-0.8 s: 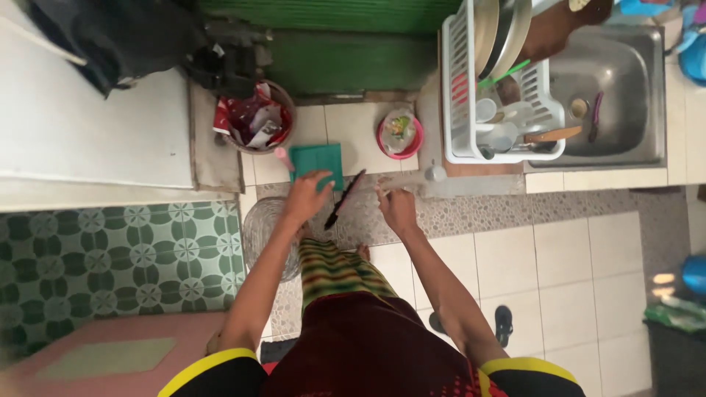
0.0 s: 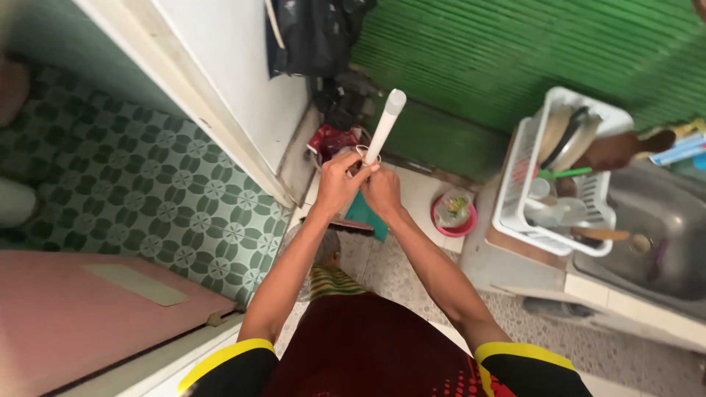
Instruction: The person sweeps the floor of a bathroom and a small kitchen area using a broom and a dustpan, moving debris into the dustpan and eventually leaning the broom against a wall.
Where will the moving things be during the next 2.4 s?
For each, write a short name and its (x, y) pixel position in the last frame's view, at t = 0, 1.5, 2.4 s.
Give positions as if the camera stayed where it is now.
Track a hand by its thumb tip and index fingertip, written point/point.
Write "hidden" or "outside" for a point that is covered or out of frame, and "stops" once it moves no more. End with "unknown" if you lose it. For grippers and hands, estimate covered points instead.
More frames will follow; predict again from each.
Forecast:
broom with white handle and pink head: (367, 162) (285, 109) (264, 77)
left hand: (375, 167)/(368, 156) (293, 108)/(286, 94) (268, 58)/(264, 55)
right hand: (361, 175)/(365, 169) (274, 85)/(277, 76) outside

